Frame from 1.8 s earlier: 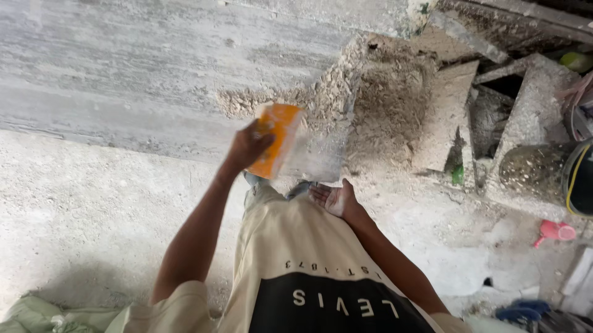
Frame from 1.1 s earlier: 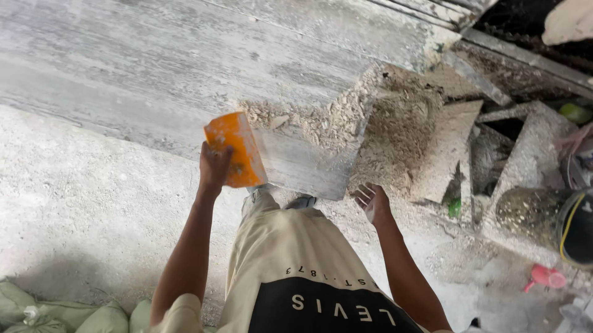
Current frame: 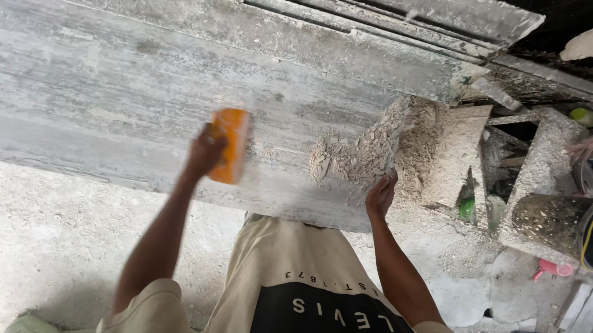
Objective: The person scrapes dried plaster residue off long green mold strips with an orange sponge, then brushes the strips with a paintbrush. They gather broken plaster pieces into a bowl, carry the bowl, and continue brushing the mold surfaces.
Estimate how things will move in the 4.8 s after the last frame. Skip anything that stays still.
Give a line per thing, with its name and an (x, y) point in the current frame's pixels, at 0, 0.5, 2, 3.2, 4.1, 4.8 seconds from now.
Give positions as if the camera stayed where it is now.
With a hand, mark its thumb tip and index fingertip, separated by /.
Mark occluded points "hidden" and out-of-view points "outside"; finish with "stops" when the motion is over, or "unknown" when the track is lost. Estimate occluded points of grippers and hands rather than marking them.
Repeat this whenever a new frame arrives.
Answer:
orange plastic scraper: (231, 145) (233, 142) (249, 146) (282, 147) (364, 160) (350, 186)
left hand: (232, 134)/(232, 133) (234, 134)/(229, 122) (248, 141)/(241, 134) (284, 137)/(280, 128) (372, 147)/(369, 135) (348, 179)/(339, 170)
right hand: (386, 174)/(394, 167) (383, 182)/(396, 174) (384, 186)/(397, 178) (386, 184)/(397, 176) (396, 190)/(378, 184) (388, 196)/(372, 194)

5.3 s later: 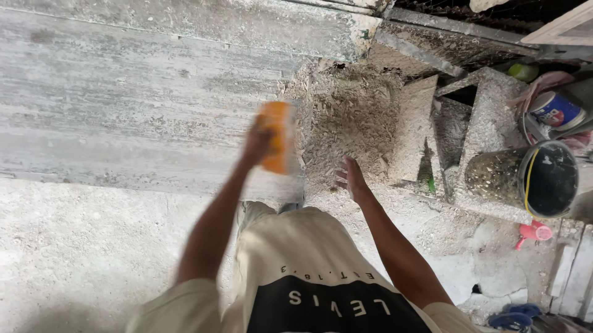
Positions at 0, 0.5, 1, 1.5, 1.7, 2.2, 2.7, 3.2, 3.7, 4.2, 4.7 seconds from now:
orange plastic scraper: (276, 138) (244, 133) (307, 103) (268, 82) (263, 89) (250, 106) (272, 167) (186, 219) (7, 280) outside outside
left hand: (278, 116)/(271, 101) (240, 121)/(235, 113) (313, 80)/(313, 77) (283, 68)/(271, 47) (346, 86)/(351, 73) (248, 103)/(244, 89) (277, 158)/(269, 145) (187, 211)/(183, 199) (13, 273)/(21, 261) outside outside
right hand: (345, 152)/(342, 152) (355, 172)/(355, 168) (352, 162)/(352, 159) (373, 190)/(371, 187) (369, 173)/(365, 170) (345, 172)/(342, 170) (328, 143)/(326, 137) (205, 153)/(206, 161) (72, 217)/(83, 224) (10, 232)/(30, 231) outside

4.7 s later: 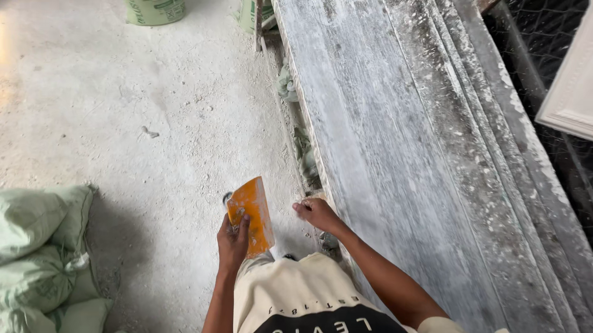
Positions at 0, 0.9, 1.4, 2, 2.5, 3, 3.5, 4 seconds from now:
orange plastic scraper: (251, 217) (245, 23) outside outside outside outside stops
left hand: (245, 217)/(246, 212) (240, 29)/(240, 31) outside outside outside outside outside (363, 44)/(381, 44)
right hand: (295, 209)/(299, 212) (323, 72)/(319, 76) (322, 43)/(319, 47) (326, 8)/(325, 13) (323, 30)/(323, 35) (314, 31)/(315, 36) (324, 34)/(321, 36) (344, 66)/(345, 78)

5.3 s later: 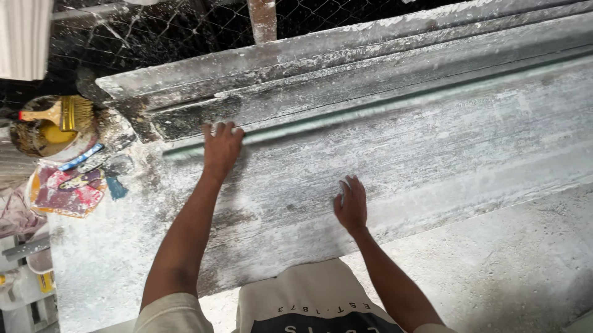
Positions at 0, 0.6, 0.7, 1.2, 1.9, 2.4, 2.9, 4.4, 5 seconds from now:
long dark green mold strip: (380, 106) (381, 205) (371, 212) (331, 238) (358, 238) (394, 228) (390, 223) (354, 228) (451, 208)
left hand: (242, 140)/(240, 133) (288, 259)/(293, 255) (279, 262)/(284, 257) (215, 282)/(211, 279) (279, 274)/(273, 271) (271, 272)/(266, 266) (270, 272)/(260, 235) (199, 260)/(193, 272) (238, 231)/(238, 222)
right hand: (339, 194)/(341, 180) (409, 186)/(412, 186) (404, 191)/(406, 193) (337, 233)/(337, 231) (396, 224)/(382, 221) (382, 226)/(376, 238) (373, 225)/(390, 228) (360, 229)/(387, 227) (350, 228)/(357, 220)

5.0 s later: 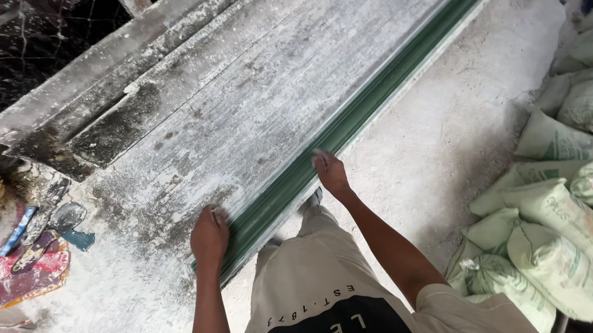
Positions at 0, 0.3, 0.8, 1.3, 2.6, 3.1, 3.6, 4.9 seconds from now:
long olive green mold strip: (190, 69) (190, 69) (190, 69) (211, 44) (312, 99) (312, 99) (310, 93) (292, 99)
left hand: (218, 213)/(214, 208) (221, 178)/(211, 170) (155, 104)/(124, 68) (157, 106)/(145, 93) (225, 221)/(214, 213) (243, 201)/(233, 184) (243, 191)/(231, 171) (166, 211)/(149, 226)
right hand: (314, 156)/(316, 147) (297, 133)/(294, 131) (273, 96)/(268, 82) (276, 99)/(271, 88) (321, 106)/(316, 107) (331, 87)/(344, 96) (329, 81)/(327, 90) (305, 119)/(311, 99)

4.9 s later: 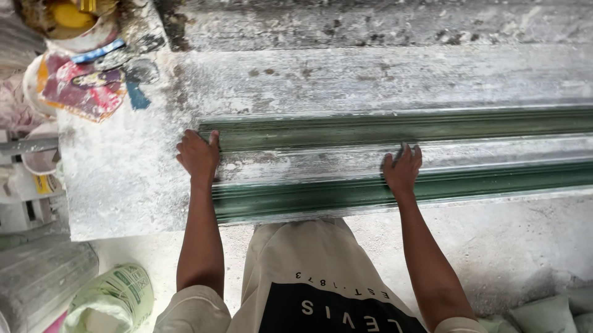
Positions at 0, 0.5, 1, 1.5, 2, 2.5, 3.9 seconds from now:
long olive green mold strip: (394, 129) (381, 129) (288, 115) stops
left hand: (217, 131)/(196, 132) (215, 138)/(195, 134) (214, 218)/(199, 216) (219, 239)/(202, 232) (147, 269)/(129, 259) (81, 268)/(98, 229) (79, 159)/(98, 166)
right hand: (387, 152)/(407, 139) (379, 145)/(392, 132) (264, 159)/(259, 152) (225, 217)/(217, 222) (119, 248)/(110, 264) (118, 224)/(106, 205) (184, 146)/(186, 145)

